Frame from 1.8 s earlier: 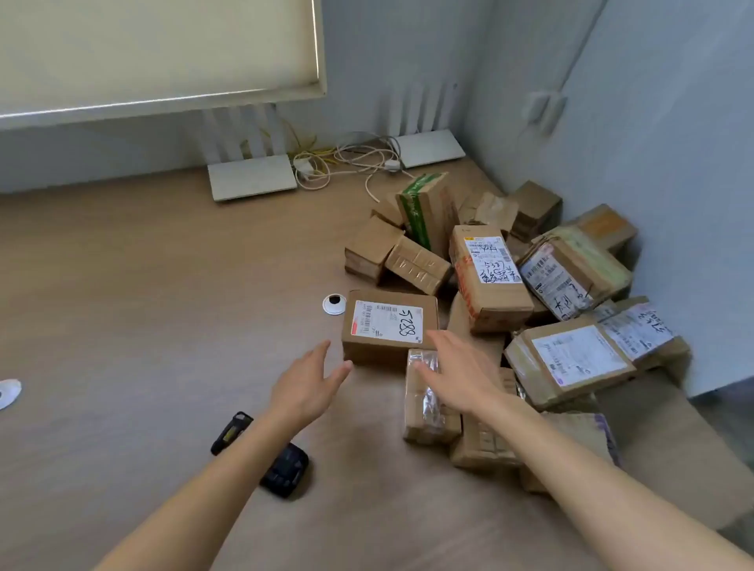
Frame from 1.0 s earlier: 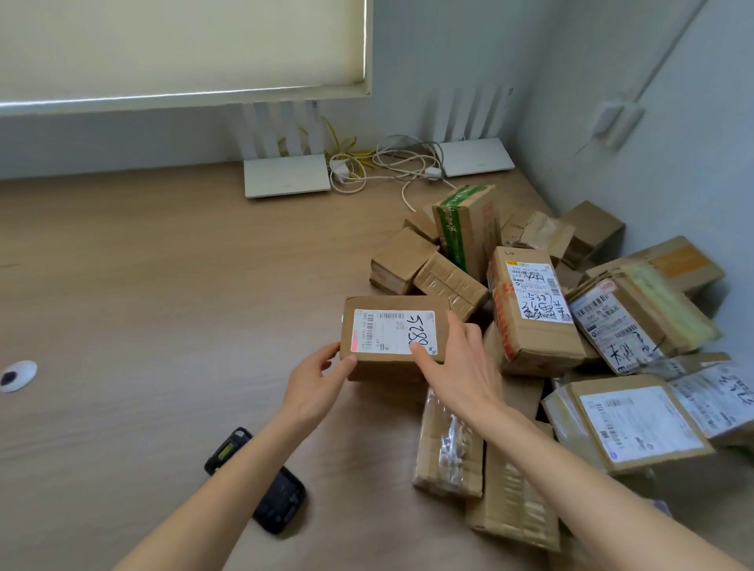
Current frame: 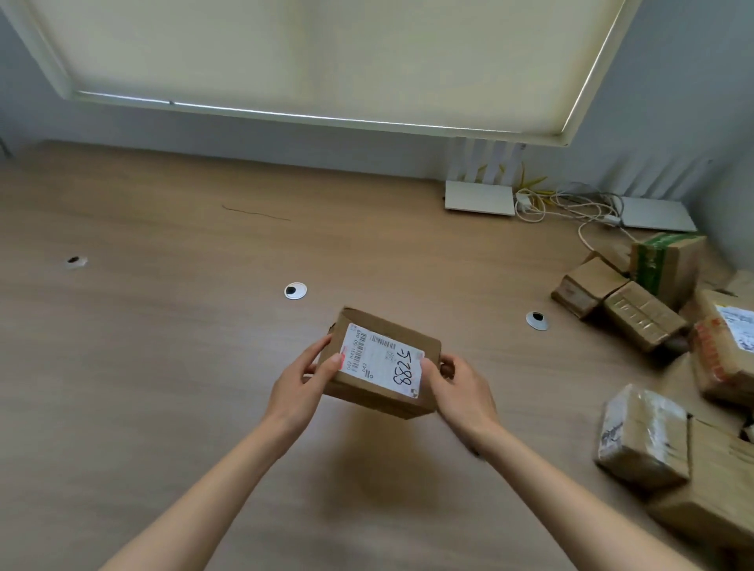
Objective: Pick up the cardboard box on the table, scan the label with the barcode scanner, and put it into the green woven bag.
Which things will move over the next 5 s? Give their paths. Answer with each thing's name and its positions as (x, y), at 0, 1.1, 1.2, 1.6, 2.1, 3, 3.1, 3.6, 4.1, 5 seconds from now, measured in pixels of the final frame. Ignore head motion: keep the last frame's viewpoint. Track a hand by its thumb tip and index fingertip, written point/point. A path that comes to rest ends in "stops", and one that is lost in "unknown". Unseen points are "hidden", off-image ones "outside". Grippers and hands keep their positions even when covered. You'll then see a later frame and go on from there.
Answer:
cardboard box with label marked 5288: (381, 363) (347, 399) (344, 394) (322, 351) (234, 373) (126, 533) (121, 539) (96, 534) (57, 499) outside
black handheld barcode scanner: hidden (464, 385) (471, 374) (480, 340) (473, 395) (421, 560) (415, 566) (394, 538) (365, 491) outside
left hand: (342, 354)/(334, 333) (306, 382)/(306, 366) (301, 372)/(303, 354) (243, 306)/(259, 279) (74, 297)/(114, 246) outside outside outside outside unknown
right hand: (427, 355)/(434, 356) (447, 406)/(466, 377) (455, 397)/(473, 375) (454, 375)/(482, 329) (442, 477)/(444, 306) outside/(428, 382) outside/(425, 384) outside/(423, 377) outside/(390, 350) outside/(241, 351)

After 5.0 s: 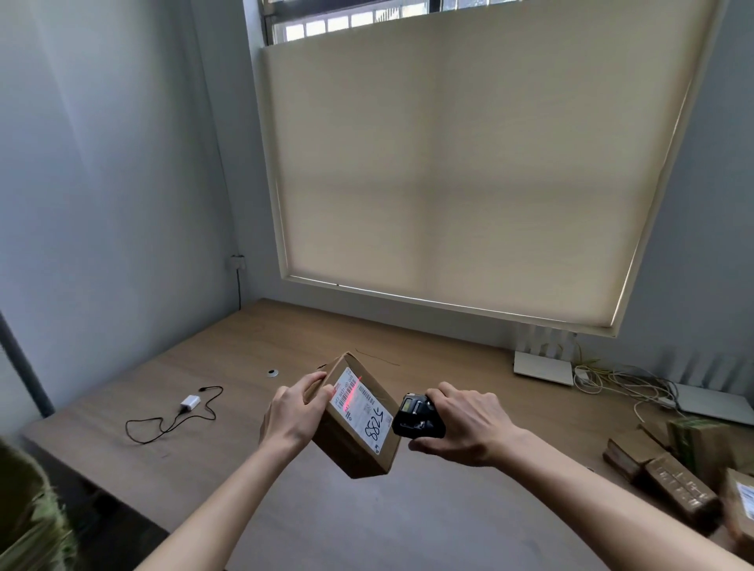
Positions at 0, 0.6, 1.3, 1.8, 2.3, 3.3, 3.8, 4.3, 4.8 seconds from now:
cardboard box with label marked 5288: (355, 416) (323, 421) (180, 415) outside outside outside hidden hidden hidden
black handheld barcode scanner: (421, 418) (385, 422) (259, 407) outside outside outside (1, 414) (325, 421) outside
left hand: (328, 382)/(324, 369) (294, 389)/(291, 376) (127, 396)/(133, 388) outside outside outside outside (257, 382)/(272, 357) (577, 485)/(566, 449)
right hand: (408, 438)/(430, 397) (371, 442)/(396, 402) (246, 438)/(271, 396) outside outside outside outside/(17, 397) (299, 450)/(341, 413) outside

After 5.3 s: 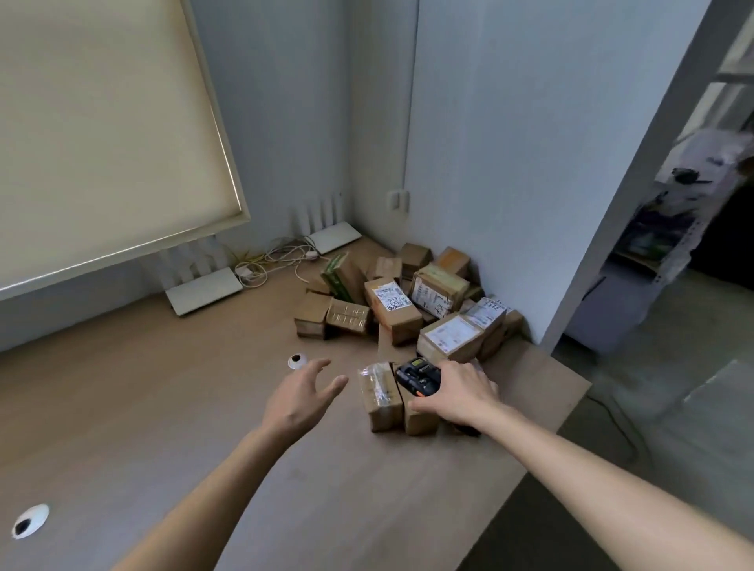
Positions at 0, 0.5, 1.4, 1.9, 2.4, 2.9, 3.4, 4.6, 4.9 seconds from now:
black handheld barcode scanner: (423, 380) (389, 402) (377, 367) (352, 347) (226, 428) outside outside outside outside
small cardboard box with shiny clear tape: (381, 396) (381, 396) (342, 370) (293, 353) (132, 448) outside outside outside outside
left hand: (346, 375)/(329, 358) (360, 375)/(352, 361) (326, 348)/(320, 353) (268, 374)/(253, 338) (41, 471)/(13, 445) outside outside outside outside
right hand: (401, 400)/(434, 372) (368, 403)/(395, 401) (354, 363)/(374, 357) (317, 348)/(336, 323) (153, 453)/(200, 396) outside outside outside outside/(71, 541)

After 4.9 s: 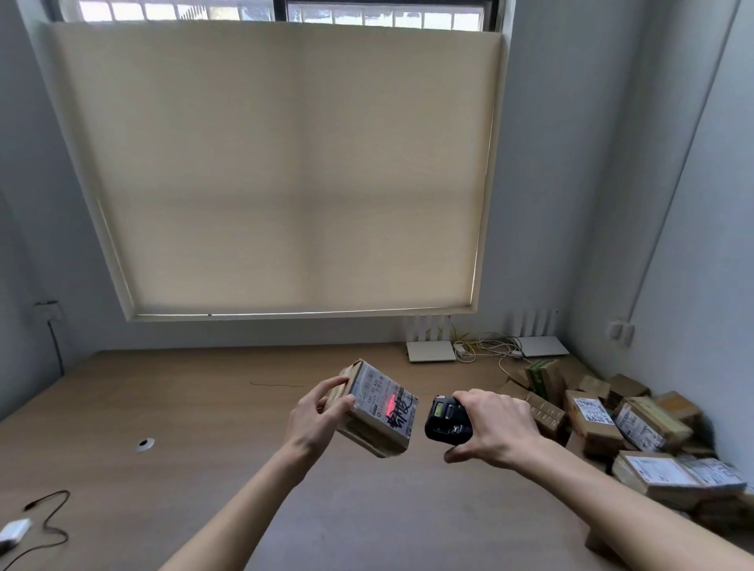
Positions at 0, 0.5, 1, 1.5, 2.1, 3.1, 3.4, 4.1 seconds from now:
black handheld barcode scanner: (450, 420) (445, 419) (424, 421) (266, 461) outside outside outside outside
small cardboard box with shiny clear tape: (376, 409) (373, 413) (347, 427) (110, 528) hidden hidden hidden hidden
left hand: (351, 394)/(350, 376) (347, 399)/(347, 379) (317, 415)/(315, 393) (80, 505)/(92, 468) unknown
right hand: (439, 452)/(451, 399) (437, 452)/(447, 398) (418, 457)/(424, 402) (257, 509)/(268, 433) unknown

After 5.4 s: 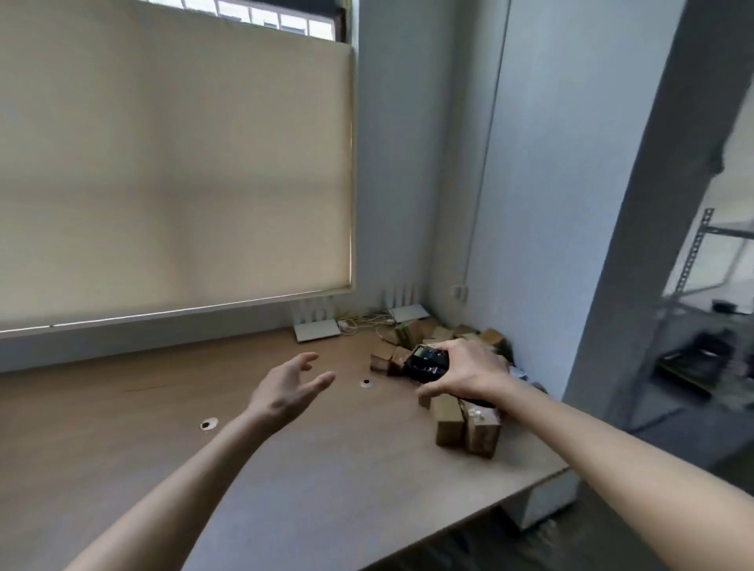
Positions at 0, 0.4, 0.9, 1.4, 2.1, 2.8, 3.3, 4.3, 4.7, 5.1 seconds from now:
black handheld barcode scanner: (428, 365) (529, 364) (527, 347) (505, 365) (497, 362) (403, 329) (292, 333) (246, 345) (221, 359) outside
cardboard box with large white label: hidden (477, 385) (477, 385) (477, 385) (478, 370) (367, 332) (232, 358) (182, 383) (148, 400) outside
left hand: (335, 373)/(318, 354) (445, 358)/(431, 346) (463, 338)/(454, 332) (463, 365)/(451, 364) (468, 366)/(457, 362) (353, 323)/(343, 317) (213, 339)/(192, 336) (152, 370)/(128, 363) (114, 399)/(64, 389) outside
right hand: (408, 392)/(429, 356) (507, 376)/(530, 360) (509, 353)/(528, 347) (493, 370)/(506, 370) (487, 366)/(495, 364) (398, 343)/(398, 327) (296, 357)/(293, 329) (254, 372)/(251, 336) (220, 387)/(219, 361) outside

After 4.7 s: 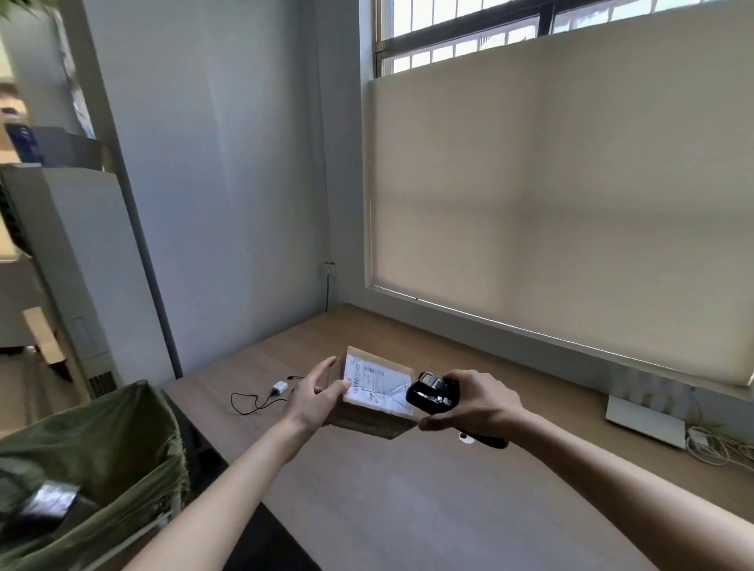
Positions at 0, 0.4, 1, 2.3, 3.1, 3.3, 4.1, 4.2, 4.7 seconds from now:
black handheld barcode scanner: (437, 397) (276, 398) (50, 411) (126, 412) (253, 325) (336, 337) outside outside outside
cardboard box with large white label: (373, 394) (218, 402) (4, 447) (57, 471) hidden hidden hidden hidden hidden
left hand: (350, 380)/(339, 355) (206, 415)/(185, 395) outside (84, 441)/(83, 438) (203, 318)/(219, 312) (291, 323)/(299, 311) outside outside outside
right hand: (417, 424)/(440, 397) (246, 413)/(276, 408) (8, 433)/(48, 416) (103, 425)/(130, 410) (232, 334)/(261, 326) (309, 342)/(345, 335) outside outside outside

